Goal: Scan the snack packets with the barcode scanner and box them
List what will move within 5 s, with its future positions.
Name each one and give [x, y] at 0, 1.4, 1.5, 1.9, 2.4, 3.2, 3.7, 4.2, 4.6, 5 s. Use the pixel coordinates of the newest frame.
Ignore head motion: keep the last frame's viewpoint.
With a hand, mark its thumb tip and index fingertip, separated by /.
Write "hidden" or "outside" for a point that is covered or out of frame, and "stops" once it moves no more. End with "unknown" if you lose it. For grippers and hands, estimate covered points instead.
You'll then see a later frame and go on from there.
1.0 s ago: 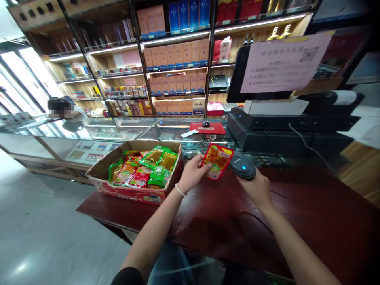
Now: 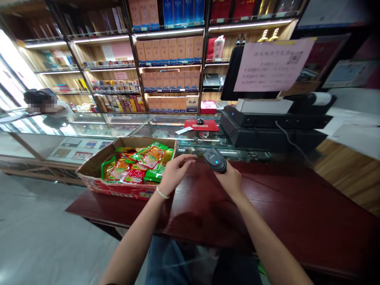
dark gray barcode scanner: [215, 160] [188, 157] [191, 157] [225, 154] [240, 163] [231, 170] [227, 173] [281, 162] [294, 164] [275, 163]
red and orange snack packet: [152, 158] [153, 158] [150, 157] [188, 143] [209, 163] [206, 168] [205, 168] [235, 170] [248, 164] [244, 164]
left hand: [191, 161]/[194, 156] [154, 165]/[150, 155] [152, 161]/[149, 150] [184, 149]/[176, 134] [210, 168]/[205, 165] [208, 171]/[209, 169] [209, 171]/[207, 169] [233, 174]/[237, 170] [244, 169]/[250, 165] [239, 166]/[243, 159]
right hand: [214, 168]/[218, 161] [190, 165]/[193, 160] [193, 165]/[195, 160] [224, 163]/[228, 157] [239, 169]/[242, 165] [231, 177]/[234, 173] [228, 180]/[231, 176] [275, 167]/[281, 166] [285, 166]/[292, 166] [268, 167]/[275, 165]

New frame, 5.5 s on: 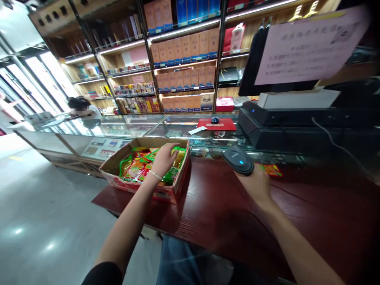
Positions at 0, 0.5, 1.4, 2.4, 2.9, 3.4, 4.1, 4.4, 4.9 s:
dark gray barcode scanner: [239, 160] [206, 152] [265, 159] [249, 182] [241, 190] [264, 174] [305, 169] [288, 170] [225, 161]
green snack packet: [162, 153] [164, 152] [220, 148] [211, 164] [210, 164] [228, 172] [274, 179] [271, 177] [271, 177]
left hand: [179, 151]/[181, 145] [165, 162]/[158, 152] [216, 156]/[211, 151] [215, 171]/[217, 171] [216, 166]/[220, 162] [227, 170]/[224, 165] [269, 183]/[268, 172] [254, 169]/[257, 161] [175, 161]/[171, 154]
right hand: [235, 169]/[240, 165] [206, 160]/[209, 154] [261, 168]/[268, 162] [251, 190]/[250, 182] [248, 200]/[242, 190] [264, 183]/[266, 173] [297, 177]/[304, 175] [280, 178]/[289, 174] [226, 169]/[229, 162]

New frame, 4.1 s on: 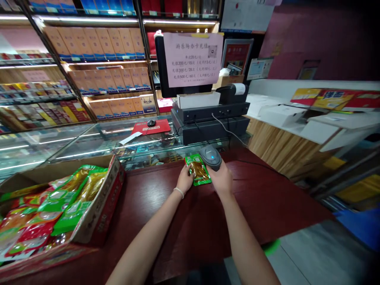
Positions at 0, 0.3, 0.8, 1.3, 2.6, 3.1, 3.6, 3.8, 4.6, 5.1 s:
dark gray barcode scanner: [211, 156] [202, 161] [149, 170] [138, 172] [184, 169] [178, 177] [205, 156] [209, 155] [198, 160] [146, 163]
green snack packet: [198, 169] [190, 174] stops
green snack packet: [83, 198] [83, 198] [83, 198] [87, 193] [137, 178] [144, 179] [169, 177] [180, 172] [188, 172] [188, 172]
left hand: [195, 175]/[193, 165] [174, 170]/[176, 162] [79, 195]/[72, 186] [89, 202]/[80, 197] [146, 183]/[149, 182] [151, 184]/[155, 185] [166, 180]/[166, 174] [174, 177]/[179, 171] [175, 171]/[177, 163] [68, 188]/[70, 179]
right hand: [207, 164]/[212, 161] [197, 170]/[204, 163] [150, 180]/[154, 170] [141, 180]/[143, 172] [183, 177]/[187, 169] [176, 186]/[178, 177] [198, 164]/[205, 157] [202, 162]/[208, 156] [193, 167]/[200, 161] [144, 174]/[150, 164]

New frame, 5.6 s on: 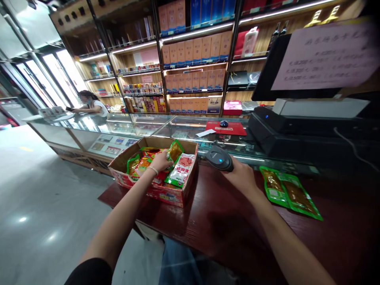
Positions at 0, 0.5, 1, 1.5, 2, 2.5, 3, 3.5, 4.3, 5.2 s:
dark gray barcode scanner: [219, 158] [251, 161] [300, 177] [283, 191] [297, 190] [345, 190] [324, 187] [252, 170] [222, 171] [264, 165]
green snack packet: [173, 154] [196, 136] [245, 167] [236, 177] [240, 179] [281, 176] [277, 175] [280, 173] stops
left hand: [172, 163]/[169, 155] [187, 150]/[187, 147] [230, 176]/[232, 177] [227, 182]/[227, 186] [229, 184]/[230, 188] [262, 179]/[270, 179] [258, 178]/[268, 172] [187, 160]/[188, 156] [176, 164]/[174, 164] [198, 151]/[203, 150]
right hand: [221, 167]/[223, 159] [250, 170]/[255, 162] [295, 187]/[305, 179] [283, 199]/[285, 188] [295, 200]/[296, 188] [336, 196]/[344, 194] [312, 194]/[323, 189] [248, 180]/[253, 171] [218, 181]/[220, 169] [254, 172]/[254, 172]

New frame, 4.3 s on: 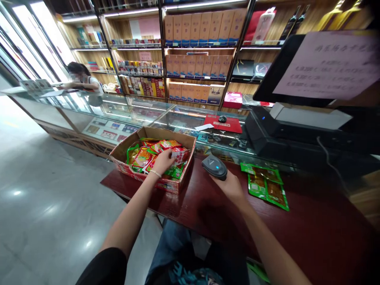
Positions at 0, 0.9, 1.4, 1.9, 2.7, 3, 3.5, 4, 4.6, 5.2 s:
dark gray barcode scanner: [215, 167] [251, 166] [241, 180] [236, 183] [303, 199] [270, 181] [205, 150] [192, 146] [201, 145] [216, 150]
white and red snack packet: [177, 157] [180, 155] [209, 168] [208, 172] [249, 180] [269, 183] stops
red and orange snack packet: [168, 145] [168, 145] [168, 145] [168, 145] [168, 145] [168, 145] [168, 145] [171, 144] [175, 137] [190, 139]
left hand: [174, 158]/[173, 157] [197, 148]/[201, 148] [219, 174]/[220, 173] [222, 175]/[220, 177] unknown
right hand: [211, 175]/[213, 165] [242, 171]/[242, 170] [242, 189]/[242, 179] [237, 192]/[237, 182] [296, 205]/[297, 201] [264, 188]/[265, 182] [205, 159]/[206, 150] [190, 154]/[192, 148] [198, 153]/[201, 145] [214, 159]/[215, 149]

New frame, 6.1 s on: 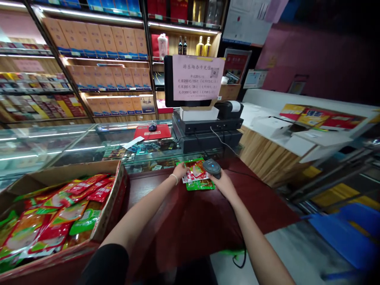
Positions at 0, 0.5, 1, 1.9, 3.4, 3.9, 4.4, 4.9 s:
dark gray barcode scanner: [212, 168] [176, 163] [109, 172] [99, 173] [220, 167] [183, 160] [119, 167] [127, 168]
red snack packet: [85, 185] [85, 185] [85, 184] [79, 175] [196, 167] [203, 165] stops
red snack packet: [95, 188] [95, 188] [95, 188] [95, 188] [95, 188] [95, 188] [97, 183] [99, 176]
left hand: [190, 167]/[188, 164] [133, 157]/[137, 154] [78, 186]/[79, 180] [47, 182]/[56, 181] [190, 164]/[190, 161] [143, 156]/[147, 150] [87, 186]/[88, 177] [84, 186]/[84, 184]
right hand: [209, 175]/[211, 170] [172, 172]/[175, 168] [107, 183]/[112, 176] [96, 184]/[103, 168] [217, 174]/[218, 172] [178, 169]/[181, 166] [115, 179]/[121, 173] [122, 179]/[128, 174]

